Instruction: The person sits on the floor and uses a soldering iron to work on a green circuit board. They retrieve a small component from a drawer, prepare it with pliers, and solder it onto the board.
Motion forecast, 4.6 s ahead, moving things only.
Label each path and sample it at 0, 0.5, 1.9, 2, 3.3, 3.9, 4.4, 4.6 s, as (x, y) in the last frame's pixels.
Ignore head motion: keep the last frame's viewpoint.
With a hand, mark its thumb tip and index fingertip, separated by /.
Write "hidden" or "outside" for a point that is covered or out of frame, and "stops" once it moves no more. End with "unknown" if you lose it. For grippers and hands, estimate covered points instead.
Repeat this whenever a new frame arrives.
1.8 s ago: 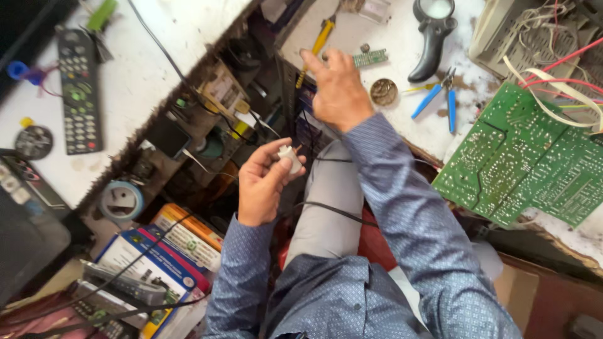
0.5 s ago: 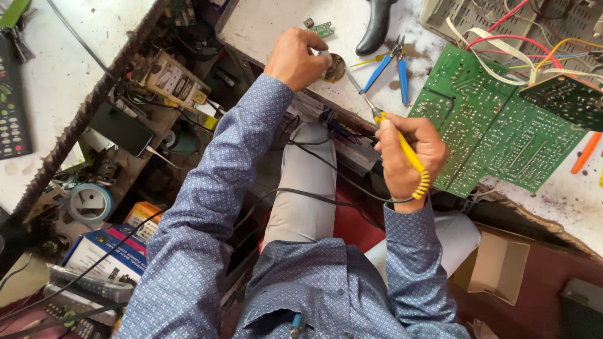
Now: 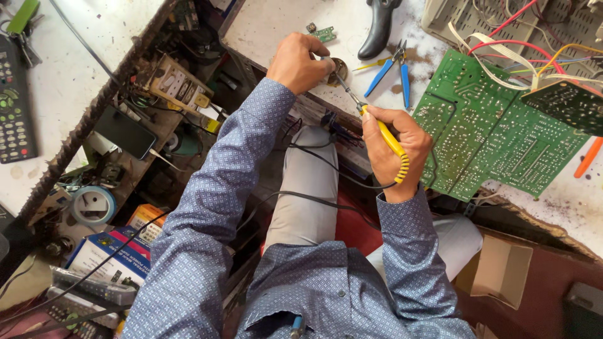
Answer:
yellow soldering iron: (371, 117) (367, 114) (530, 221) (524, 219) (513, 244) (550, 266) (572, 255) (577, 263)
small white spool of wire: (321, 59) (321, 59) (457, 104) (455, 113) (458, 228) (477, 245) (444, 169) (448, 128)
left hand: (331, 63)/(323, 54) (330, 63)/(323, 53) (463, 108)/(457, 84) (461, 116)/(455, 102) (455, 239)/(463, 217) (479, 257)/(481, 236) (445, 177)/(448, 157) (452, 135)/(450, 116)
right hand: (369, 116)/(370, 112) (363, 111)/(365, 108) (533, 223)/(536, 214) (528, 221)/(531, 212) (470, 238)/(498, 242) (506, 256)/(534, 265) (534, 243)/(545, 243) (566, 277)/(566, 253)

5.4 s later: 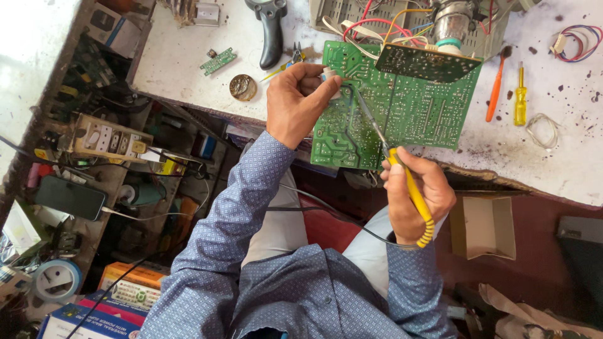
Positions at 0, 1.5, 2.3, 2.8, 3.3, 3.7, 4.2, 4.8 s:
yellow soldering iron: (396, 162) (385, 154) (385, 154) (384, 152) (380, 152) (379, 152) (377, 156) (375, 156)
right hand: (398, 167)/(401, 152) (398, 156)/(388, 155) (397, 155)/(390, 153) (396, 156)/(388, 147) (391, 153)/(385, 147) (389, 153)/(383, 147) (387, 157)/(381, 152) (386, 159)/(379, 153)

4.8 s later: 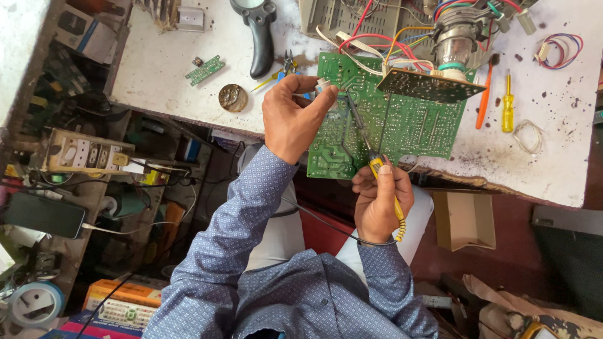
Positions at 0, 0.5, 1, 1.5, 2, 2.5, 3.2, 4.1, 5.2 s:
yellow soldering iron: (378, 167) (379, 167) (430, 186) (410, 177) (398, 173) (387, 164) (381, 164) (374, 166) (387, 173)
small white spool of wire: (323, 88) (326, 88) (312, 102) (298, 116) (328, 95) stops
left hand: (332, 90)/(317, 85) (332, 90)/(317, 87) (193, 212)/(190, 212) (302, 123)/(296, 105) (338, 97)/(325, 96) (338, 95)/(323, 95) (338, 94)/(318, 78) (336, 88)/(323, 83) (339, 97)/(322, 87)
right hand: (389, 170)/(381, 164) (390, 170)/(382, 164) (444, 191)/(437, 180) (420, 181)/(417, 172) (408, 175)/(407, 165) (397, 167)/(395, 159) (392, 165)/(384, 165) (383, 167)/(376, 166) (398, 176)/(394, 168)

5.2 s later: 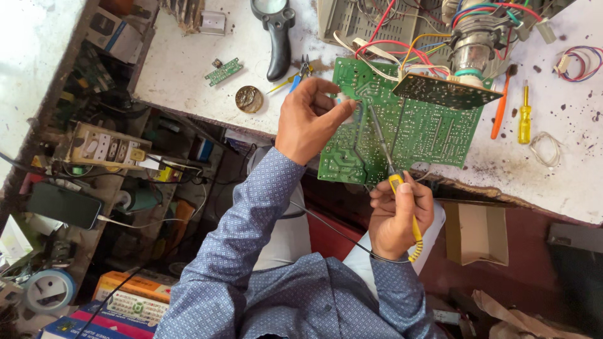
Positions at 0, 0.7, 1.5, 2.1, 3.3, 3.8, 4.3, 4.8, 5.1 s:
yellow soldering iron: (397, 183) (398, 178) (394, 172) (392, 171) (425, 192) (413, 191) (405, 180) (394, 173) (393, 172)
small white spool of wire: (344, 104) (348, 99) (345, 98) (346, 99) (190, 208) (285, 141) (348, 102) stops
left hand: (352, 104)/(337, 94) (359, 99)/(341, 94) (352, 98)/(324, 83) (354, 95)/(333, 82) (202, 201)/(203, 194) (283, 141)/(281, 128) (356, 100)/(343, 99) (354, 101)/(341, 99) (354, 100)/(338, 90)
right hand: (408, 186)/(404, 178) (411, 182)/(407, 174) (405, 176)/(399, 168) (404, 173)/(396, 169) (437, 199)/(434, 187) (425, 196)/(423, 185) (418, 184)/(415, 174) (406, 177)/(402, 167) (407, 176)/(401, 169)

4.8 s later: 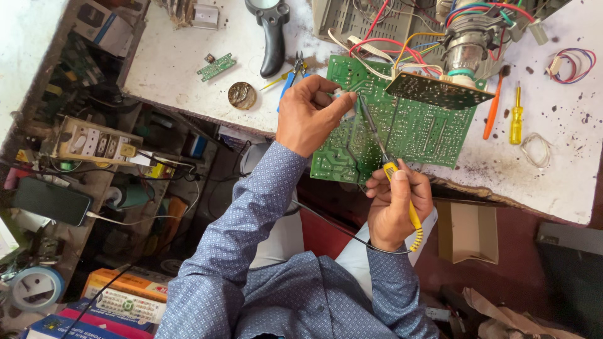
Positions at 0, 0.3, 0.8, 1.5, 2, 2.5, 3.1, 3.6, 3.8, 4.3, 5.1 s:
yellow soldering iron: (391, 170) (390, 170) (384, 173) (386, 174) (386, 172) (407, 183) (408, 182) (396, 176) (391, 173) (384, 172) (381, 174)
small white spool of wire: (343, 99) (342, 98) (343, 99) (344, 99) (343, 98) (342, 104) (341, 111) (344, 100) stops
left hand: (351, 97)/(338, 95) (351, 97)/(335, 86) (350, 94)/(332, 78) (351, 96)/(332, 76) (351, 94)/(331, 78) (169, 224)/(163, 226) (346, 109)/(339, 97) (351, 97)/(337, 91) (351, 96)/(337, 91) (350, 94)/(322, 65) (352, 91)/(332, 77)
right hand: (403, 175)/(399, 164) (404, 174)/(398, 167) (395, 175)/(388, 174) (396, 176)/(392, 171) (398, 175)/(391, 170) (422, 187)/(414, 182) (421, 185)/(415, 178) (409, 181)/(404, 173) (404, 176)/(399, 169) (395, 174)/(388, 175) (391, 176)/(385, 174)

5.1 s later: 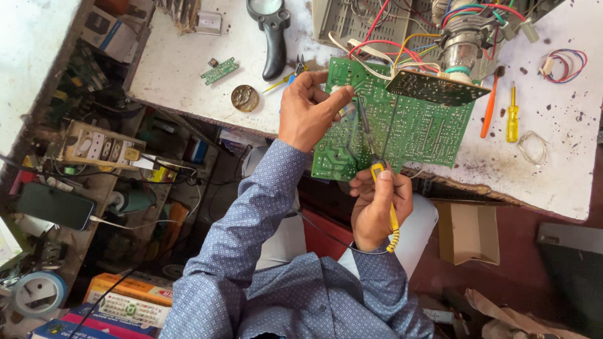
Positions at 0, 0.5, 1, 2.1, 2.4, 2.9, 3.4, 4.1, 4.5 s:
yellow soldering iron: (378, 171) (377, 170) (432, 197) (401, 176) (392, 169) stops
left hand: (348, 92)/(328, 79) (346, 92)/(328, 82) (184, 240)/(180, 237) (355, 96)/(341, 96) (354, 95)/(340, 95) (351, 93)/(330, 84) (352, 92)/(330, 78) stops
right hand: (388, 173)/(382, 172) (385, 172)/(381, 167) (440, 202)/(442, 189) (411, 180)/(410, 170) (403, 173)/(400, 163) (403, 169)/(398, 161) stops

